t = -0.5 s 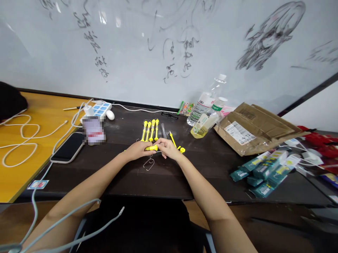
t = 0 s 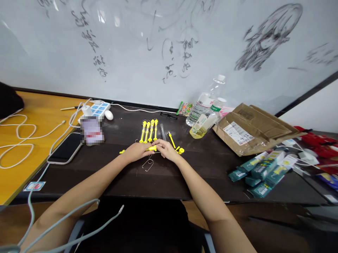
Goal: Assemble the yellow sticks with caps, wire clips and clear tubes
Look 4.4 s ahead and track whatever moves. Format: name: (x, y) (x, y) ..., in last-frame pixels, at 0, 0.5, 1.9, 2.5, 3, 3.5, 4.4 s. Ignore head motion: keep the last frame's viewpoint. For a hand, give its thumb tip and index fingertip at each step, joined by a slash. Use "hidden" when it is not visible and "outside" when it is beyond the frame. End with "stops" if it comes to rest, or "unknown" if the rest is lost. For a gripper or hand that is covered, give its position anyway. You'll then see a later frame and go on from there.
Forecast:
yellow stick with flanged end: (149, 149) (152, 147) (151, 133) (153, 137) (152, 139) (154, 141) (154, 145)
yellow stick with pointed tip: (172, 140) (172, 140) (174, 138) (161, 133) (166, 137) (173, 140) (175, 137)
round yellow cap: (154, 148) (158, 146) (171, 144) hidden hidden hidden hidden
left hand: (187, 149)/(184, 146) (186, 145)/(183, 142) (180, 137)/(182, 129) (182, 138)/(185, 131) (182, 139)/(185, 131) (183, 141)/(187, 133) (184, 144)/(189, 137)
right hand: (188, 140)/(185, 140) (189, 138)/(187, 136) (211, 134)/(212, 136) (195, 130)/(197, 131) (205, 143)/(205, 142) (205, 139)/(207, 141) (199, 134)/(198, 133)

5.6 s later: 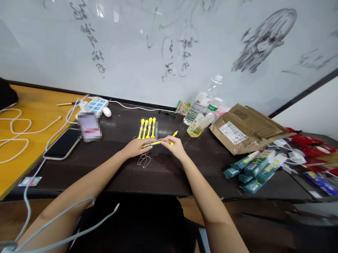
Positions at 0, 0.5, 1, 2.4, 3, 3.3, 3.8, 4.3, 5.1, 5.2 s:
right hand: (194, 138)/(194, 138) (194, 139)/(194, 139) (194, 141)/(195, 140) (204, 139)/(202, 138) (203, 139)/(203, 140) (198, 136)/(198, 135) (193, 139)/(194, 135) (200, 134)/(200, 131) (208, 130)/(208, 127) (208, 130)/(208, 127)

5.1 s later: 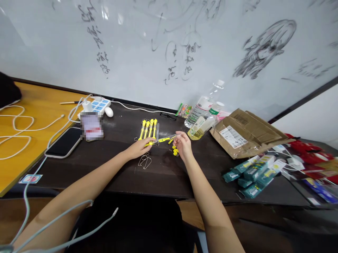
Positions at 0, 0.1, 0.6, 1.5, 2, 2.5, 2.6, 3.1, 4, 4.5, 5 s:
yellow stick with flanged end: (154, 142) (154, 142) (154, 142) (156, 144) (156, 145) (153, 140) (151, 138) (146, 134) (147, 136) (146, 142) (151, 142)
clear plastic tube: (170, 138) (170, 138) (177, 135) (178, 134) (179, 134) (199, 131) (190, 130) (161, 131) stops
left hand: (183, 142)/(189, 136) (184, 142)/(190, 136) (186, 141)/(188, 137) (189, 142)/(188, 145) (189, 142)/(187, 146) (186, 137)/(183, 141) (183, 134)/(181, 139) (181, 130)/(182, 130) (181, 132)/(181, 132) (182, 134)/(181, 136) (187, 139)/(185, 140)
right hand: (210, 131)/(209, 129) (210, 131)/(209, 128) (207, 131)/(203, 132) (194, 137)/(192, 137) (197, 136)/(194, 136) (215, 128)/(213, 129) (212, 129)/(213, 126) (195, 130)/(197, 126) (201, 137)/(202, 137) (200, 134)/(197, 133) (191, 138)/(193, 139)

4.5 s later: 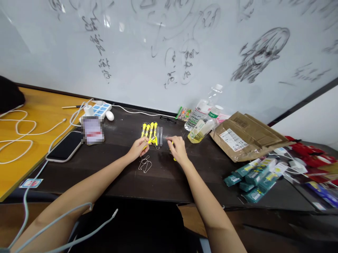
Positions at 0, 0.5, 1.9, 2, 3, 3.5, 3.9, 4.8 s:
short yellow plastic piece: hidden (159, 145) (158, 147) (158, 147) (173, 143) hidden hidden hidden
left hand: (182, 138)/(181, 139) (188, 142)/(185, 143) (186, 143)/(189, 142) (186, 143)/(189, 142) (185, 144)/(188, 142) (182, 133)/(183, 134) (177, 133)/(181, 131) (180, 132)/(179, 129)
right hand: (200, 138)/(198, 136) (191, 141)/(193, 142) (193, 142)/(192, 141) (193, 142)/(192, 141) (204, 137)/(203, 135) (200, 146)/(199, 149) (200, 146)/(201, 151) (185, 151)/(186, 150)

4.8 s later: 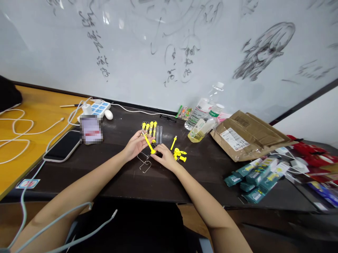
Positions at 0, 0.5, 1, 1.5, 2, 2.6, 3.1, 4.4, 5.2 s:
yellow stick with flanged end: (149, 143) (154, 141) (151, 146) (149, 144) (144, 141) (150, 148) (151, 150) (151, 144) (151, 153)
small wire clip: (144, 159) (157, 155) (155, 162) (155, 164) stops
left hand: (179, 132)/(178, 129) (180, 134)/(177, 132) (184, 144)/(186, 140) (184, 142)/(183, 143) (182, 137)/(179, 141) (182, 145)/(184, 144) (185, 149)/(184, 149) (185, 142)/(185, 145) (189, 154)/(183, 152)
right hand: (184, 151)/(186, 150) (193, 140)/(190, 144) (190, 143)/(189, 147) (185, 151)/(184, 142) (186, 152)/(184, 142) (188, 148)/(188, 141) (188, 149)/(186, 146) (187, 147)/(186, 149) (188, 145)/(189, 147)

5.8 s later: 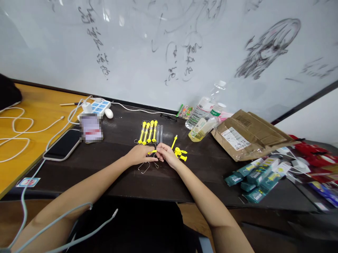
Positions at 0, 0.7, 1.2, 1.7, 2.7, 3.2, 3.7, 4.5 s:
left hand: (190, 155)/(182, 152) (190, 155)/(185, 153) (190, 155)/(188, 153) (190, 155)/(188, 154) (189, 156)/(188, 153) (191, 156)/(184, 157) (180, 145)/(185, 141) (182, 146)/(187, 139)
right hand: (189, 144)/(191, 146) (190, 143)/(192, 146) (189, 144)/(191, 148) (189, 143)/(191, 148) (189, 142)/(191, 147) (191, 140)/(193, 145) (187, 146)/(191, 152) (187, 149)/(185, 140)

